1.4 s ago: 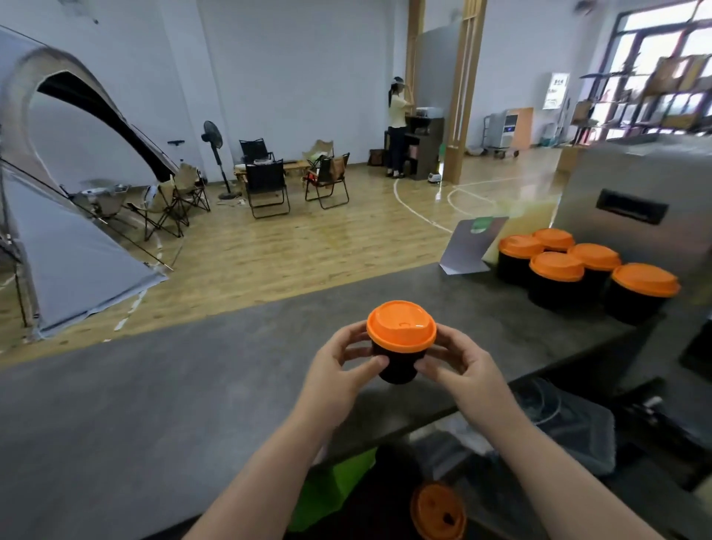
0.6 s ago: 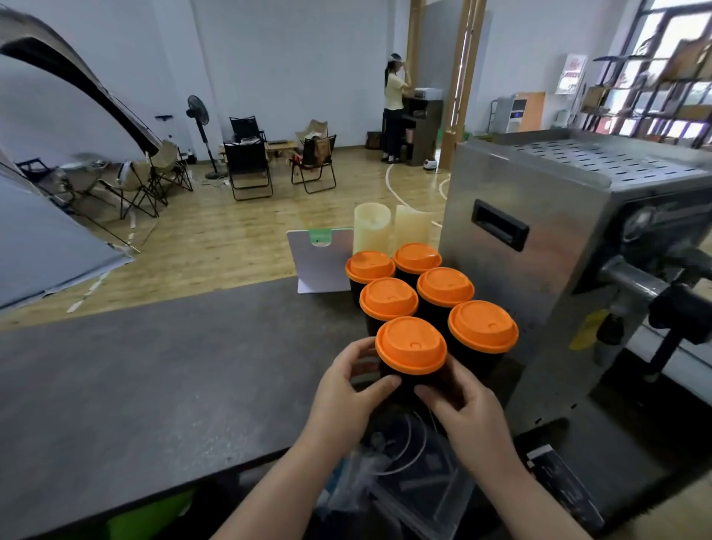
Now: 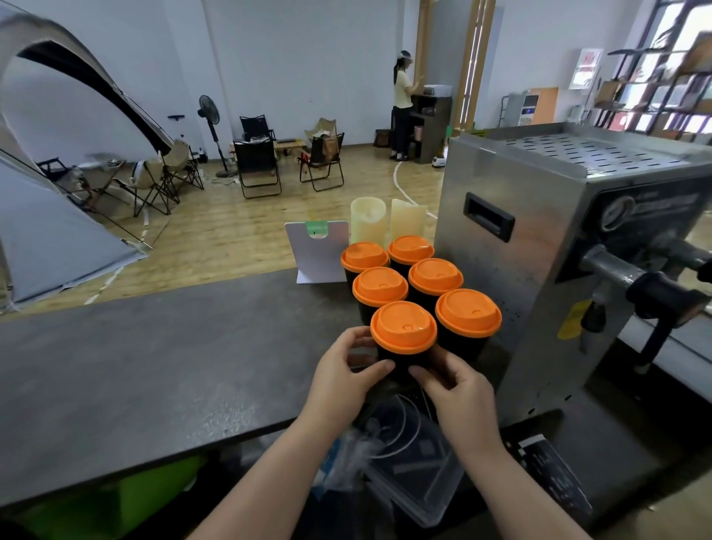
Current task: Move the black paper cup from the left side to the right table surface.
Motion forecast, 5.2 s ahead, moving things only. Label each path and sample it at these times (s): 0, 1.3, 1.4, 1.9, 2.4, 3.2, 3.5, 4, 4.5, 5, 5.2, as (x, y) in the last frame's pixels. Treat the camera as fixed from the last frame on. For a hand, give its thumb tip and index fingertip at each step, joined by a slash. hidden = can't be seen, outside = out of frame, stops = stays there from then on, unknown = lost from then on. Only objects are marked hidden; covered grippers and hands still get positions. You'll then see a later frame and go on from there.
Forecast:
left hand: (393, 361)/(380, 331) outside outside outside outside outside outside outside outside outside outside
right hand: (413, 370)/(416, 346) outside outside outside outside outside outside outside outside outside outside

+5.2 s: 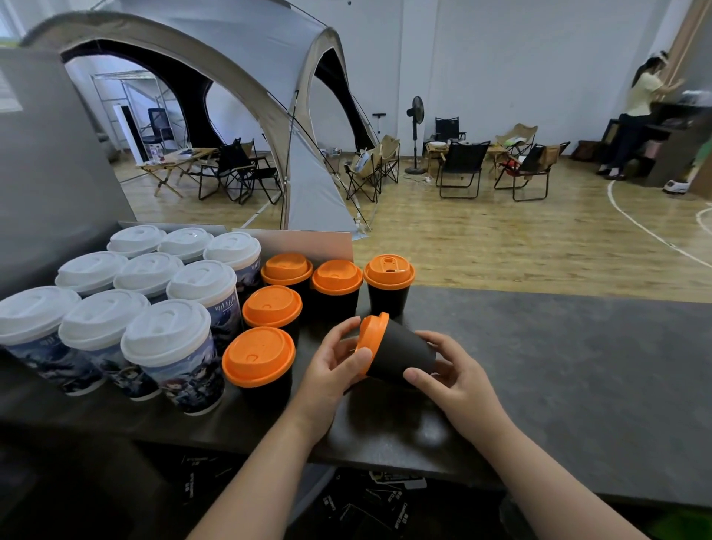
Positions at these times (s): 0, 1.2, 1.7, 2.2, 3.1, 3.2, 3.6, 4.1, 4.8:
black paper cup with orange lid: (395, 350) (384, 355) (382, 354) (387, 354) (396, 339) (397, 338) (398, 341) (628, 414) outside
left hand: (375, 354)/(366, 323) (373, 355)/(366, 324) (366, 351)/(364, 325) (372, 355)/(365, 324) (381, 367)/(359, 317) (376, 371)/(359, 317) (388, 368)/(377, 332) (547, 423)/(541, 382) outside
right hand: (405, 372)/(412, 335) (402, 381)/(412, 337) (400, 382)/(410, 331) (397, 383)/(409, 332) (406, 374)/(416, 324) (406, 371)/(413, 325) (404, 373)/(414, 324) (601, 443)/(604, 381) outside

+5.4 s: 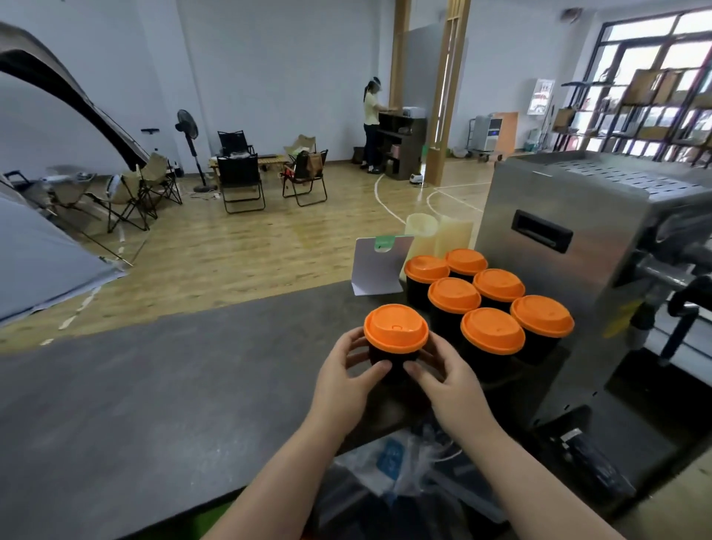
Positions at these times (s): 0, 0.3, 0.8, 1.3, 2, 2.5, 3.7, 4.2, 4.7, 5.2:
black paper cup with orange lid: (395, 341) (389, 312) (387, 292) stops
glossy black cup with orange open-hole lid: outside outside outside outside outside outside outside outside (35, 406) (42, 394)
left hand: (388, 363)/(373, 328) (383, 330)/(369, 304) (378, 312)/(366, 286) (373, 316)/(362, 286) (244, 372)/(250, 355) outside outside outside (2, 434)/outside outside
right hand: (405, 362)/(411, 326) (392, 331)/(399, 298) (391, 308)/(399, 285) (386, 313)/(396, 287) (315, 356)/(312, 347) outside outside outside (24, 456)/(34, 386) (23, 428)/(55, 380)

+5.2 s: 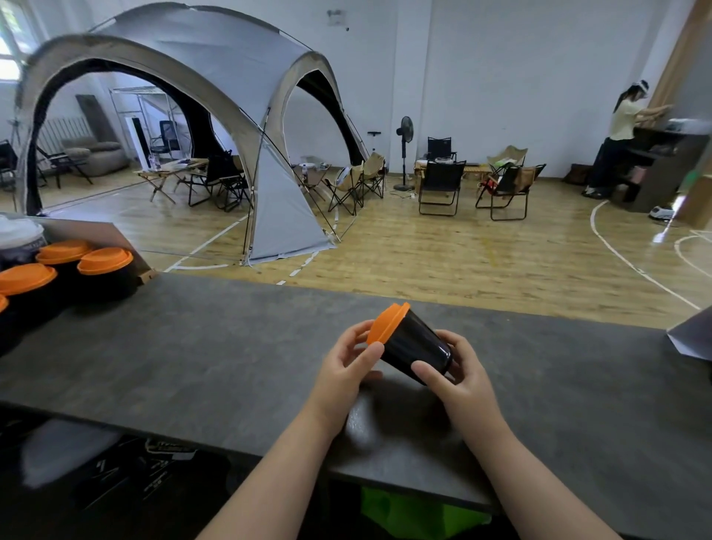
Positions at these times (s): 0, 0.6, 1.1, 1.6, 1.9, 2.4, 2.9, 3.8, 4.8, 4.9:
glossy black cup with orange open-hole lid: (409, 342) (400, 348) (405, 350) (398, 345) (397, 345) (395, 349) (388, 352) (397, 349) (640, 398) outside
left hand: (383, 345)/(379, 326) (380, 344)/(376, 325) (385, 350)/(378, 320) (382, 344)/(375, 321) (385, 345)/(375, 325) (373, 345)/(373, 327) (372, 341)/(371, 320) (381, 344)/(379, 326) (624, 421)/(597, 369) (694, 432)/(668, 376)
right hand: (413, 366)/(428, 336) (407, 375)/(428, 325) (420, 354)/(429, 327) (412, 364)/(421, 338) (408, 374)/(424, 331) (408, 370)/(426, 331) (403, 372)/(415, 340) (404, 379)/(421, 340) (657, 443)/(670, 388) outside

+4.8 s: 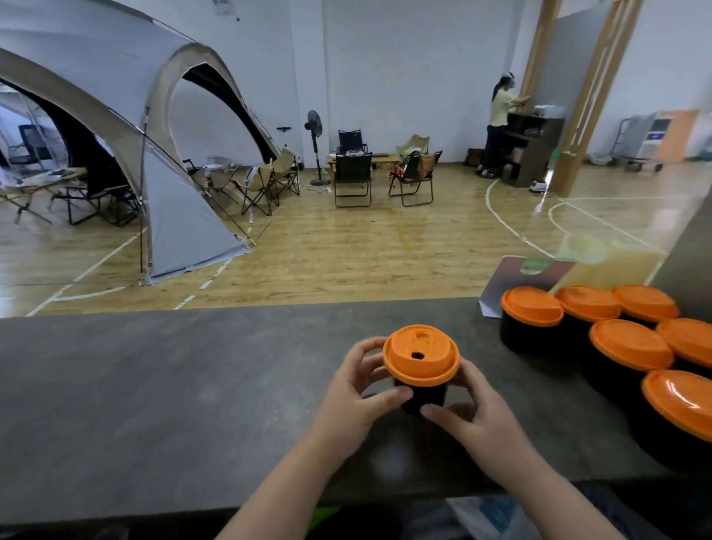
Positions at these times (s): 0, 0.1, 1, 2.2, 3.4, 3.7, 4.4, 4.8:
glossy black cup with orange open-hole lid: (422, 369) (475, 365) (553, 360) hidden hidden hidden hidden hidden
black paper cup with orange lid: outside outside outside outside (181, 349) (231, 366) (224, 367) (220, 369)
left hand: (403, 393)/(387, 349) (457, 390)/(442, 345) (530, 384)/(513, 345) outside (141, 378)/(139, 336) (177, 368)/(199, 343) (178, 368)/(195, 345) (174, 369)/(193, 343)
right hand: (421, 408)/(434, 357) (479, 408)/(491, 358) (564, 412)/(588, 371) outside (142, 389)/(163, 337) (192, 405)/(223, 347) (189, 401)/(218, 350) (190, 396)/(221, 351)

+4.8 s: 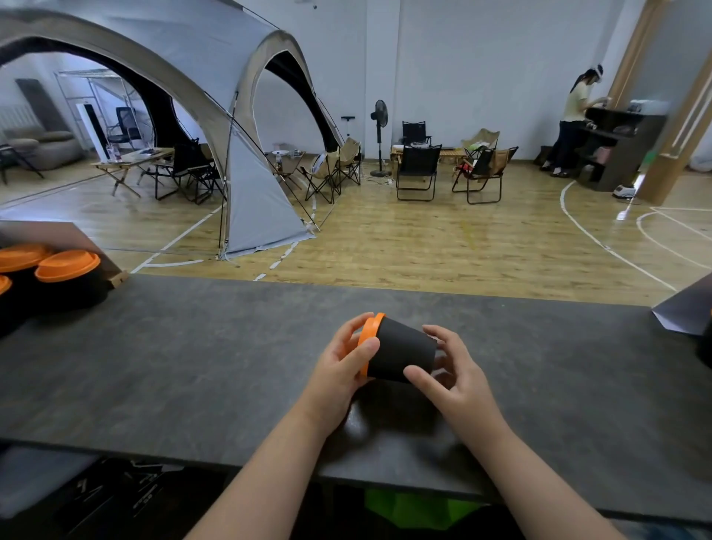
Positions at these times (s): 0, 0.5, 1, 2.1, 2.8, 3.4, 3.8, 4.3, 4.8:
black paper cup with orange lid: (397, 349) (400, 349) (403, 349) (397, 351) (407, 341) (395, 332) (399, 344) (471, 356) outside
left hand: (383, 343)/(379, 320) (386, 347)/(380, 318) (380, 341)/(379, 318) (378, 334)/(370, 309) (370, 344)/(377, 322) (367, 340)/(373, 321) (376, 349)/(375, 315) (437, 370)/(432, 324) outside/(707, 364)
right hand: (405, 372)/(418, 331) (409, 368)/(418, 333) (403, 378)/(420, 333) (403, 380)/(417, 333) (404, 373)/(431, 324) (425, 357)/(429, 327) (409, 380)/(425, 334) (465, 393)/(486, 331) outside

